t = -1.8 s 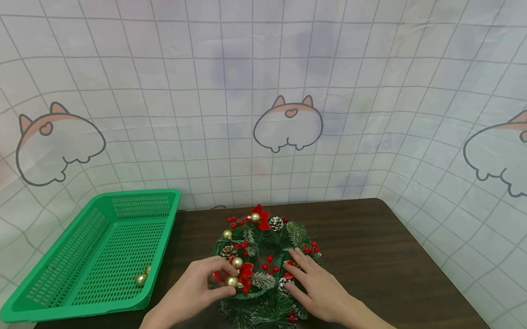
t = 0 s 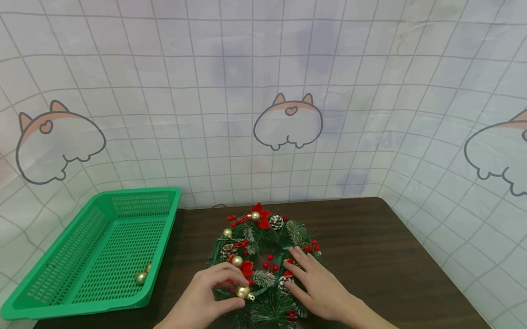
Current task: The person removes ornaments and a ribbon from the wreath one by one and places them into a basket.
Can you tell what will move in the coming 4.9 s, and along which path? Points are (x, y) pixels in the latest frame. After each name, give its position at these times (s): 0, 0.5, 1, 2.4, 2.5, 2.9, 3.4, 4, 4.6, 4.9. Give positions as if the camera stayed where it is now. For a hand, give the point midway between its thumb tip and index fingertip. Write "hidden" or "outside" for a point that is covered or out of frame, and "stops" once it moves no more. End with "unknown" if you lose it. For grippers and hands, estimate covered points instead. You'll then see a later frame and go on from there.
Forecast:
small gold ball ornament: (243, 292) (217, 277) (193, 259) (126, 246) (125, 247) (123, 251) (147, 272) stops
left hand: (247, 287) (223, 271) (199, 255) (137, 238) (136, 239) (135, 243) (145, 243) (200, 245) (230, 251) (237, 253)

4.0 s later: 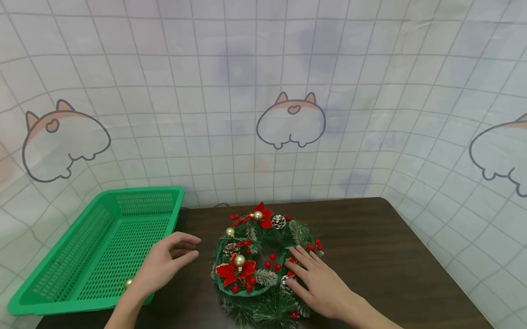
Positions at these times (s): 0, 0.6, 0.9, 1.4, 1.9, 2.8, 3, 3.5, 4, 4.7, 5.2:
small gold ball ornament: (240, 260) (240, 260) (240, 260) (240, 260) (238, 260) (243, 266) (247, 266) (253, 267) (243, 252) (217, 234) (195, 230)
left hand: (202, 244) (233, 250) (239, 252) (244, 255) (242, 256) (246, 260) (250, 261) (256, 262) (246, 249) (219, 231) (197, 227)

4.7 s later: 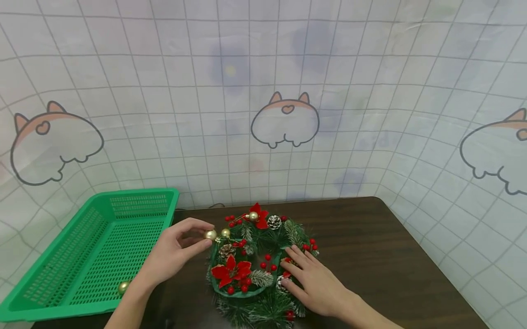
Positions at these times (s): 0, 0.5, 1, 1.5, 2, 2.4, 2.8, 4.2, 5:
small gold ball ornament: (211, 235) (187, 232) (158, 231) (136, 239) (120, 268) stops
left hand: (214, 233) (192, 229) (164, 227) (144, 232) (143, 238) (154, 232) (174, 229) (224, 228) (230, 228)

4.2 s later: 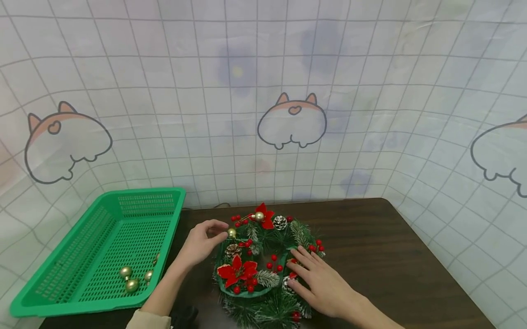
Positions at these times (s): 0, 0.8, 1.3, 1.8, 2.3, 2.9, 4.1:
small gold ball ornament: (231, 233) (232, 233) (231, 232) (232, 232) (238, 233) (243, 232) (219, 229)
left hand: (230, 228) (236, 228) (236, 229) (236, 229) (241, 230) (246, 229) (224, 227)

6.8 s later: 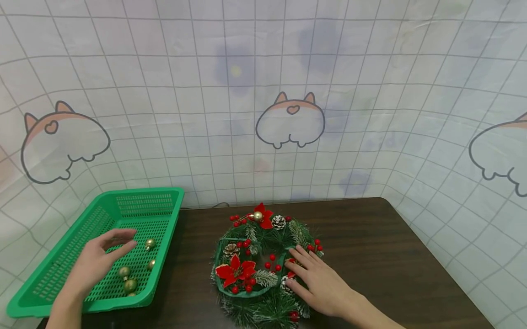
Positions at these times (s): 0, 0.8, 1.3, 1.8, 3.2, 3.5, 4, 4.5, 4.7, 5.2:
left hand: (143, 233) (170, 222) (193, 217) (213, 215) (254, 209) (260, 212) (261, 214) (259, 214) (259, 212) (256, 209)

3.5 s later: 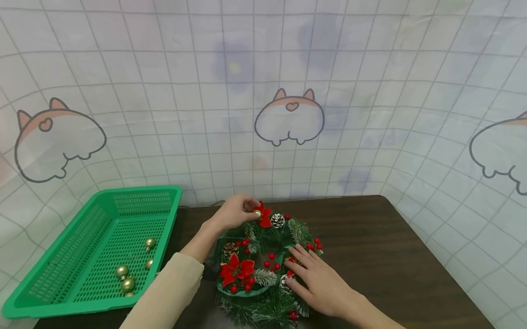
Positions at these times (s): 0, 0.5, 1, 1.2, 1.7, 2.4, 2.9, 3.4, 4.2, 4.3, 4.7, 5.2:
small gold ball ornament: (257, 214) (257, 215) (256, 214) (256, 212) (253, 210) (242, 206) (236, 207) (232, 207) (227, 209) (226, 209) (221, 211) (209, 211)
left hand: (259, 210) (260, 212) (258, 213) (258, 211) (255, 207) (245, 205) (238, 204) (235, 204) (230, 206) (229, 206) (224, 208) (213, 210)

